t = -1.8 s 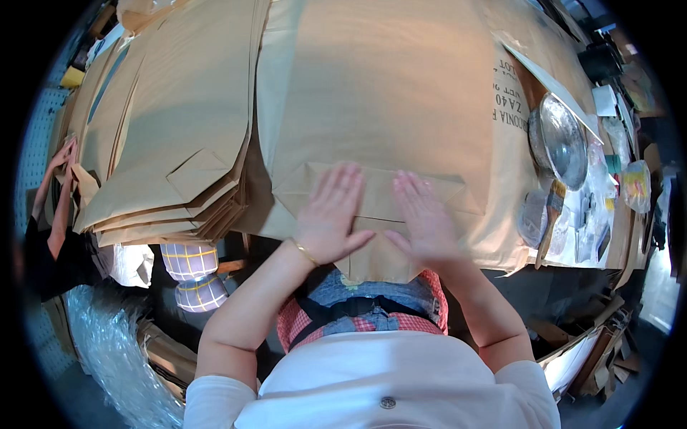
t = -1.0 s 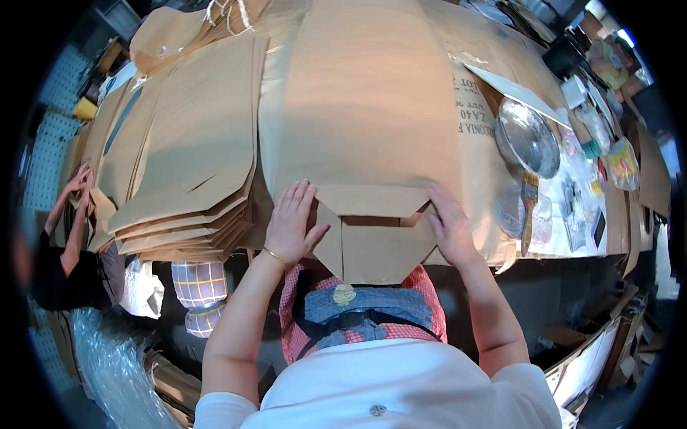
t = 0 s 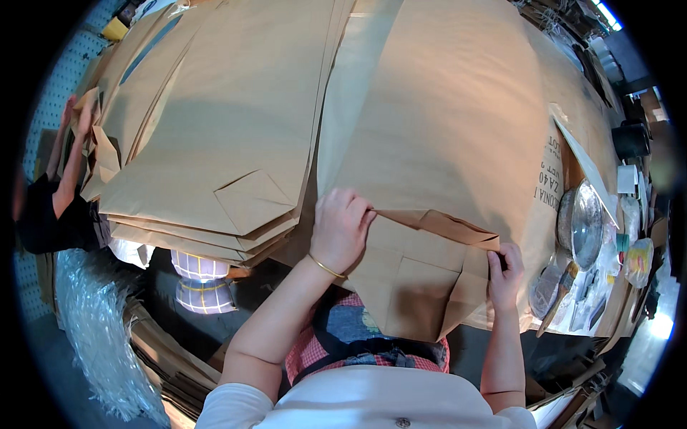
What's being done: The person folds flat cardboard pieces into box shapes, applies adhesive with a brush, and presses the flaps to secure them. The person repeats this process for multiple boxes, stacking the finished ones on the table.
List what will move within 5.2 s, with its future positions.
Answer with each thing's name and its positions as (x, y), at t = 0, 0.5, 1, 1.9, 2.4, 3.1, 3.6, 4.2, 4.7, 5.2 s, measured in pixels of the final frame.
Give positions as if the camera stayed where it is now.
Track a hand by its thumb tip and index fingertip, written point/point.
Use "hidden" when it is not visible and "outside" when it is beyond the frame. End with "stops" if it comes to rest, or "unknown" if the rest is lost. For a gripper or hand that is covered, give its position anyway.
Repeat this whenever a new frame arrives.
brown paper bag with folded bottom: (438, 156) (435, 145) (441, 142) (444, 150) (440, 148) (459, 144) (450, 127) (454, 119) stops
left hand: (371, 214)/(366, 210) (373, 210)/(361, 175) (326, 179)/(341, 157) (347, 271)/(368, 232) (348, 277)/(363, 229) (356, 239)/(355, 227) (348, 172)/(335, 182) (355, 156)/(338, 170) (378, 170)/(353, 159) (421, 209)/(402, 163)
right hand: (491, 253)/(494, 252) (490, 245)/(496, 246) (493, 245)/(497, 239) (478, 303)/(487, 276) (480, 299)/(490, 265) (506, 271)/(508, 252) (504, 210)/(509, 218) (504, 203)/(512, 213) (505, 205)/(513, 213) (509, 205)/(515, 219)

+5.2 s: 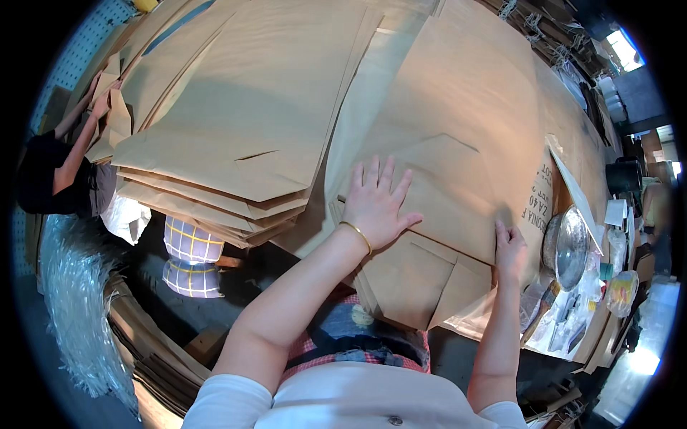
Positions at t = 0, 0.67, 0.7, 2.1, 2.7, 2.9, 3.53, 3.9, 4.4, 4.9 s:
brown paper bag with folded bottom: (459, 139) (457, 138) (452, 136) (459, 117) (456, 130) (459, 125) (459, 140) (454, 130) (460, 136) (448, 138)
left hand: (418, 215)/(405, 170) (388, 182)/(402, 152) (384, 180)/(396, 154) (376, 210)/(375, 192) (366, 241)/(365, 223) (368, 235)/(362, 221) (180, 123)/(161, 95) (101, 79)/(88, 90) (194, 84)/(193, 64) (420, 321)/(419, 317)
right hand: (499, 222)/(503, 237) (364, 119)/(352, 148) (360, 118)/(347, 147) (523, 259)/(521, 251) (477, 277)/(490, 263) (481, 277)/(489, 265) (491, 293)/(497, 280) (485, 278)/(492, 266) (487, 280)/(492, 269) (479, 276)/(486, 263)

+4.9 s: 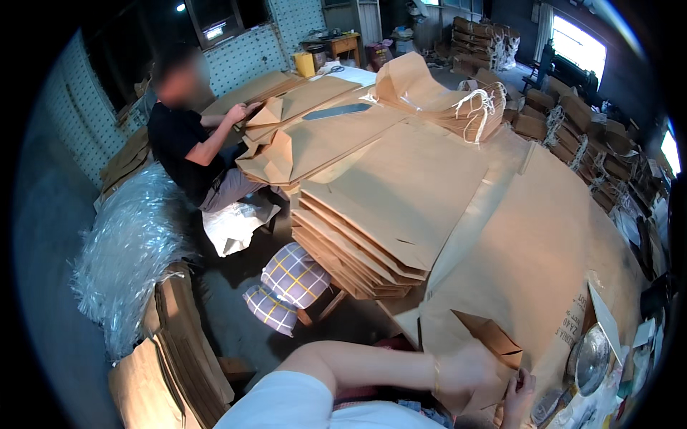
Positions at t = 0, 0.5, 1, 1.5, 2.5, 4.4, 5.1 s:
brown paper bag with folded bottom: (518, 268) (511, 291) (504, 309) (514, 300) (510, 304) (529, 295) (532, 290)
wooden-handled glue brush: (561, 404) (561, 404) (561, 404) (561, 404) (561, 404) (566, 414) (594, 383)
left hand: (469, 385)/(469, 381) (453, 315)/(455, 315) (442, 355)/(460, 314) (483, 316)/(490, 295) (488, 312)/(488, 307) (435, 350)/(466, 327) (429, 351)/(469, 311)
right hand: (515, 383)/(523, 373) (513, 367)/(516, 361) (477, 377)/(500, 351) (515, 348)/(518, 344) (493, 339)/(497, 339) (562, 421)/(568, 411) (591, 384)/(591, 382)

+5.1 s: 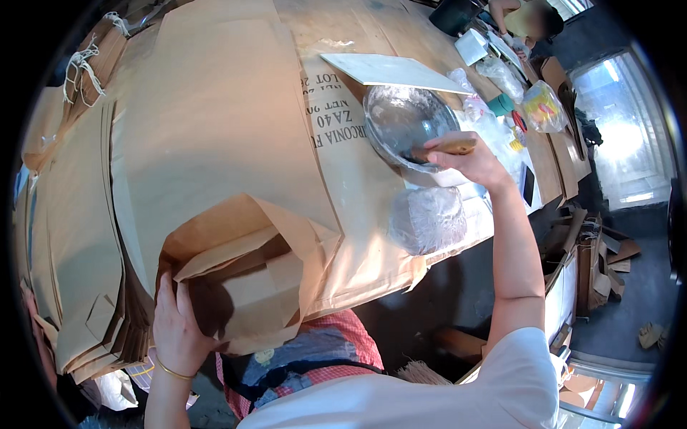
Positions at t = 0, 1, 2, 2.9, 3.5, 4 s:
brown paper bag with folded bottom: (225, 156) (196, 210) (213, 211) (225, 203) (216, 212) (220, 202)
wooden-handled glue brush: (440, 149) (264, 265) (252, 286) (298, 292) (265, 218) (247, 229)
left hand: (217, 337)/(182, 277) (230, 316)/(191, 247) (215, 310)/(205, 296) (206, 262)/(207, 261) (176, 271)/(161, 249) (225, 296)/(203, 254)
right hand: (437, 150)/(436, 146) (269, 246)/(269, 247) (283, 275)/(272, 264) (313, 275)/(313, 270) (310, 210)/(281, 204) (285, 206)/(263, 205)

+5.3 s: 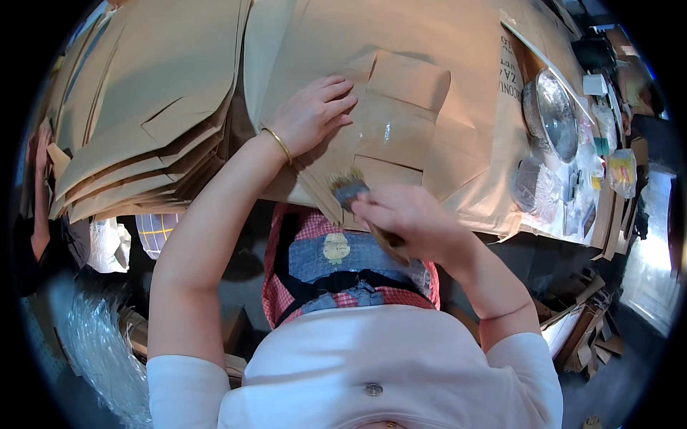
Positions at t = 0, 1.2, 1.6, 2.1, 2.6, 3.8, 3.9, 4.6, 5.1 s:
brown paper bag with folded bottom: (386, 75) (392, 72) (387, 63) (392, 54) (392, 58) (388, 91) (390, 85) (394, 74) (384, 65)
wooden-handled glue brush: (368, 212) (471, 130) (438, 88) (429, 74) (545, 179) stops
left hand: (344, 118)/(350, 98) (330, 140)/(345, 115) (336, 143)/(336, 114) (340, 140)/(335, 118) (312, 135)/(315, 109) (306, 201)/(317, 185) (314, 189)/(313, 175) (348, 140)/(333, 126) (367, 190)/(368, 131)
right hand: (368, 226)/(358, 208) (470, 124)/(468, 124) (420, 81)/(420, 81) (424, 77)/(427, 75) (530, 197)/(534, 180) (432, 214)/(433, 200) (438, 203)/(442, 195) (418, 157)/(434, 149) (376, 191)/(398, 139)

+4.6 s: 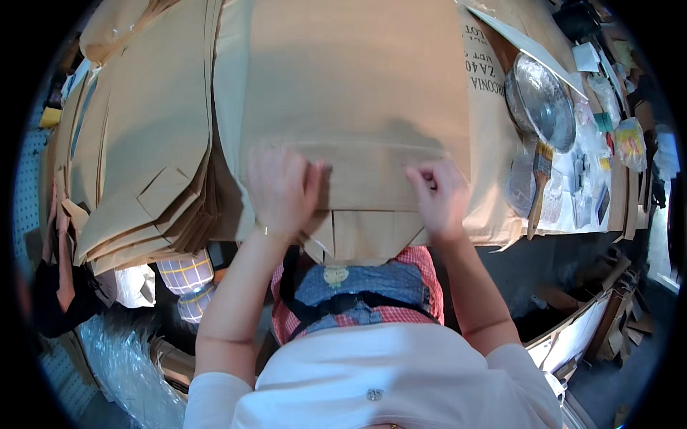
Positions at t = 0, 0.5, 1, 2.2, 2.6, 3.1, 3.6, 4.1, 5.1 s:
brown paper bag with folded bottom: (357, 102) (349, 93) (360, 81) (344, 72) (354, 78) (348, 87) (351, 87) (351, 71) (339, 44)
left hand: (324, 177)/(308, 166) (354, 218)/(344, 163) (375, 198)/(372, 161) (268, 188)/(271, 162) (276, 151)/(277, 153) (317, 204)/(285, 144) (325, 137)/(309, 116) (307, 149)/(320, 130) (361, 105)/(364, 107)
right hand: (397, 180)/(413, 169) (362, 219)/(373, 167) (459, 205)/(468, 181) (445, 163)/(451, 138) (437, 159)/(436, 148) (396, 201)/(413, 148) (424, 145)/(422, 134) (322, 161)/(329, 161) (411, 204)/(423, 166)

